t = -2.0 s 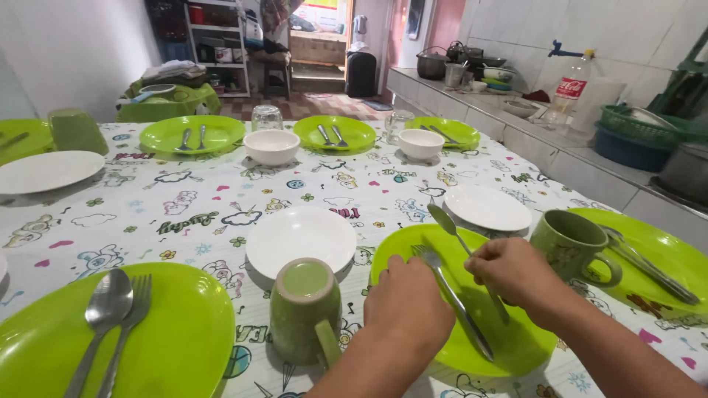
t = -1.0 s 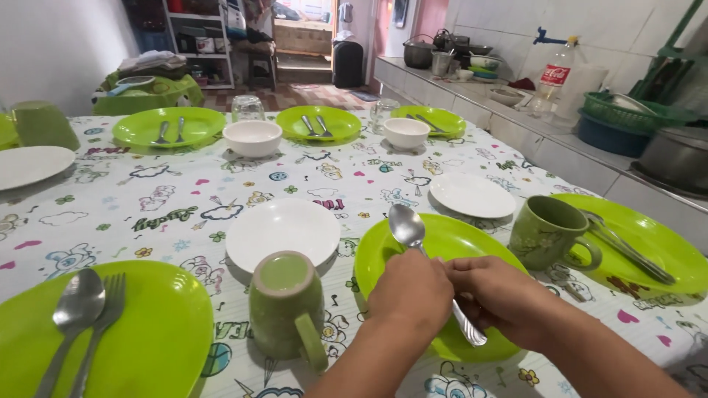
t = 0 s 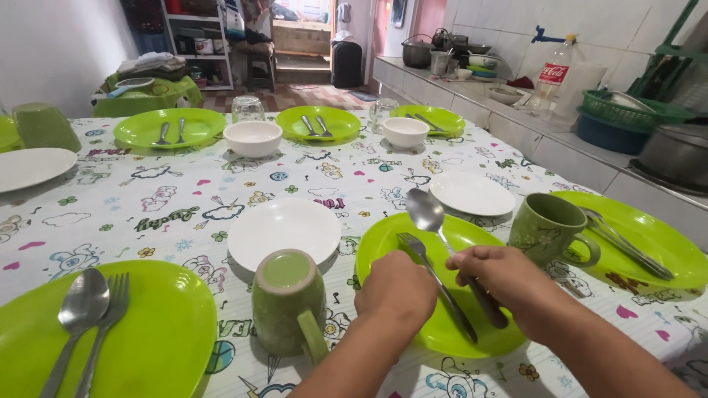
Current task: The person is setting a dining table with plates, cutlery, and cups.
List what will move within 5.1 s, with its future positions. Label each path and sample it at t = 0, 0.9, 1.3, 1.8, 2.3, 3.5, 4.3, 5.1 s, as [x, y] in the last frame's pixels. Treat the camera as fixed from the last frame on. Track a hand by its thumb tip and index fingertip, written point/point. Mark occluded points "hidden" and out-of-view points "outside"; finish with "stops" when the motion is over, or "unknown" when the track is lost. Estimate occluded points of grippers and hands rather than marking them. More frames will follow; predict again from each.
metal spoon: [454, 254] [457, 271] [454, 265] [454, 265] [456, 275] [464, 279] [431, 285] [431, 283]
metal fork: [438, 285] [438, 285] [438, 285] [436, 274] [436, 287] [509, 254] [456, 274] [446, 270]
left hand: [423, 272]/[412, 284] [430, 282]/[417, 289] [430, 286]/[415, 291] [425, 287]/[411, 289] [423, 277]/[408, 259] [429, 235]/[419, 227] [428, 273]/[410, 256] [429, 273]/[414, 251]
right hand: [457, 258]/[452, 271] [470, 278]/[462, 272] [448, 271]/[451, 262] [441, 280]/[436, 282] [455, 262]/[455, 245] [503, 257]/[508, 266] [457, 277]/[452, 268] [455, 281]/[448, 269]

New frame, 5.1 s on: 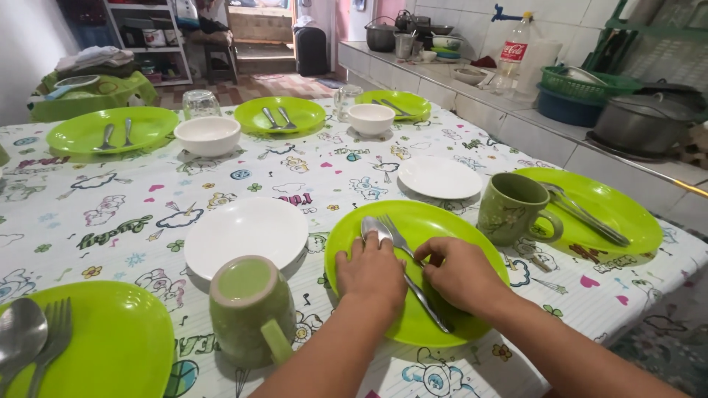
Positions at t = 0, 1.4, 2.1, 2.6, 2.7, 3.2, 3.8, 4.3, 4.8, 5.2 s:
metal spoon: [403, 273] [394, 258] stops
green ceramic mug: [511, 209] [508, 209] [506, 191] [513, 202] [512, 204] [505, 214] stops
metal spoon: [580, 213] [580, 213] [580, 213] [580, 213] [580, 213] [564, 210] [595, 209] [581, 212] [564, 220] [566, 218]
metal fork: [585, 212] [585, 212] [585, 212] [585, 212] [585, 212] [569, 209] [590, 202] stops
left hand: [400, 263]/[384, 242] [488, 241]/[479, 220] [529, 209]/[482, 169] [530, 212]/[516, 177] [553, 215]/[550, 178] [600, 276]/[585, 262] [620, 214]/[599, 234] [583, 210]/[588, 222] [572, 217]/[577, 221] [576, 217]/[579, 223]
right hand: [426, 268]/[419, 257] [536, 243]/[524, 231] [536, 224]/[521, 219] [530, 237]/[515, 244] [559, 238]/[549, 253] [586, 234]/[591, 222] [611, 217]/[605, 225] [611, 214]/[611, 231] [611, 216]/[611, 234] [612, 220]/[607, 237]

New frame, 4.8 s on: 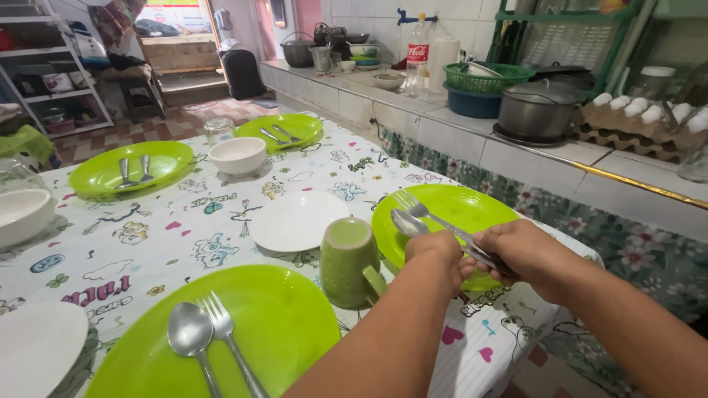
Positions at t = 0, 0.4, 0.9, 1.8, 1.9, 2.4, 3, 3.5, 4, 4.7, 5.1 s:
lime green plate: [448, 234] [448, 234] [448, 234] [448, 234] [448, 234] [448, 234] [448, 234] [448, 234] [456, 239] [445, 252] [445, 252]
left hand: [447, 239]/[455, 242] [448, 240]/[456, 245] [452, 243]/[431, 243] [451, 244]/[426, 226] [460, 245]/[422, 223] [468, 252]/[421, 224] [463, 248]/[420, 223] [463, 278]/[444, 241] [478, 292]/[451, 268] [168, 333]/[163, 307] outside/[110, 362]
right hand: [478, 237]/[480, 258] [480, 240]/[478, 260] [483, 242]/[483, 254] [490, 242]/[480, 233] [484, 249]/[478, 242] [475, 256]/[472, 247] [477, 256]/[474, 246] [521, 249]/[544, 221] [529, 263]/[536, 232] [329, 337]/[347, 303] [322, 330]/[340, 284]

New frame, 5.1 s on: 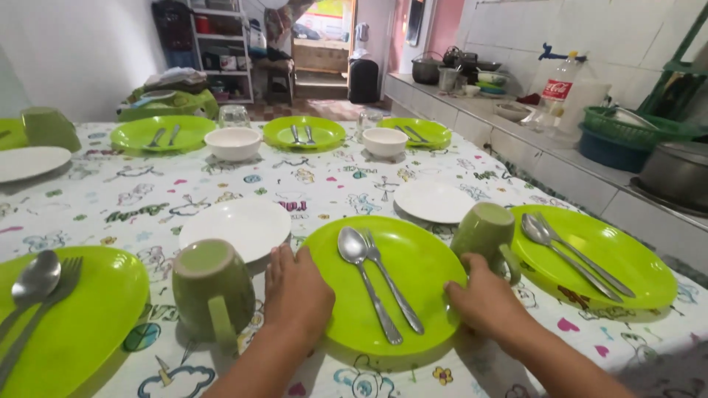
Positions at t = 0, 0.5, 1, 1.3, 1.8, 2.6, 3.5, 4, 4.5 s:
lime green plate: [590, 255] [590, 255] [590, 255] [589, 256] [598, 265] [566, 261] stops
lime green plate: [50, 321] [50, 321] [50, 321] [50, 321] [50, 321] [50, 321] [50, 321] [39, 336] [43, 348]
left hand: [311, 277]/[300, 250] [313, 296]/[307, 268] [457, 287]/[465, 244] [541, 310]/[546, 275] [503, 304]/[509, 271] [315, 289]/[304, 268] [233, 223]/[237, 223] outside outside
right hand: [450, 285]/[468, 258] [460, 297]/[473, 265] [593, 265]/[618, 249] [637, 298]/[686, 286] [659, 336]/[690, 298] [463, 296]/[469, 268] [256, 226]/[270, 209] [125, 317]/[185, 280] [136, 344]/[179, 302]

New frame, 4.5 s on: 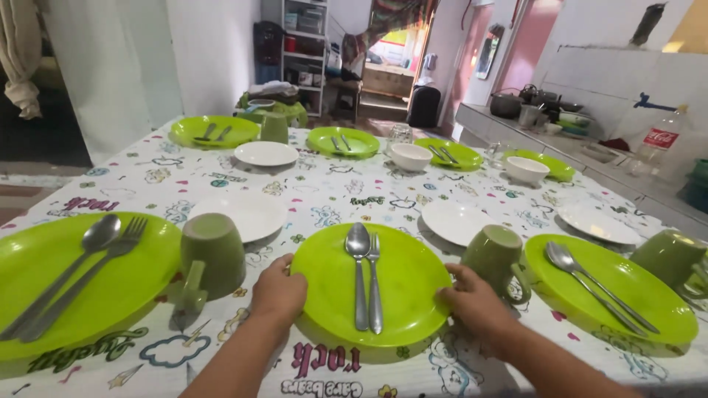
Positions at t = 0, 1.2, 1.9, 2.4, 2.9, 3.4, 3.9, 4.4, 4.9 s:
lime green plate: [371, 284] [374, 293] [416, 286] stops
lime green plate: [75, 282] [75, 282] [75, 282] [98, 285] [86, 296] [72, 299] [63, 282] stops
green ceramic mug: [212, 256] [212, 256] [212, 256] [212, 256] [212, 256] [211, 255] [227, 261] [235, 246] [235, 246]
left hand: [296, 280]/[288, 257] [300, 283]/[292, 266] [123, 262]/[130, 231] outside outside [12, 264]/outside [39, 257]/[24, 224] [67, 226]/[76, 203] [32, 183]/[52, 155]
right hand: [439, 292]/[442, 270] [453, 294]/[458, 279] [258, 257]/[266, 239] [160, 295]/[157, 328] [155, 307]/[150, 348] [199, 267]/[222, 296] [218, 270]/[241, 308] [80, 224]/[104, 240] [60, 177]/[80, 181]

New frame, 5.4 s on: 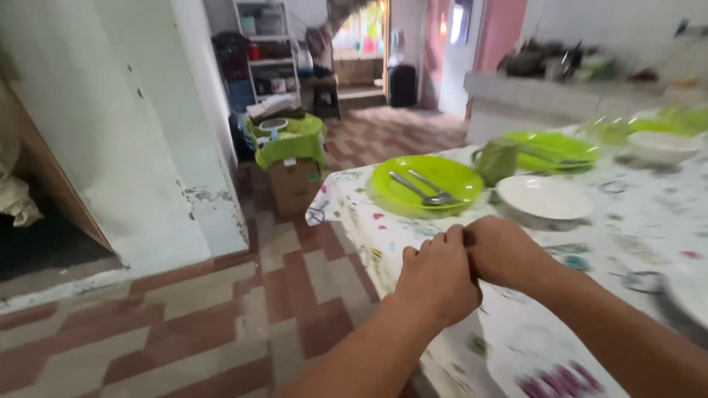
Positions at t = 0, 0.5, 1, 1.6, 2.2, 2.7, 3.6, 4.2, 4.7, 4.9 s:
left hand: [463, 278]/[461, 243] [405, 189]/[414, 163] [417, 151]/[425, 146] [468, 164]/[481, 171] [465, 197]/[479, 219] [467, 204]/[481, 227] [446, 213]/[486, 230] [451, 214]/[497, 222] [446, 199]/[467, 212] [443, 195]/[459, 204]
right hand: [461, 257]/[465, 254] [419, 186]/[422, 175] [430, 180]/[439, 176] [448, 200]/[460, 193] [444, 186]/[452, 193] [445, 184]/[451, 188] [444, 170]/[452, 174] [419, 198]/[422, 211] [424, 211]/[423, 224] [435, 202]/[430, 218]

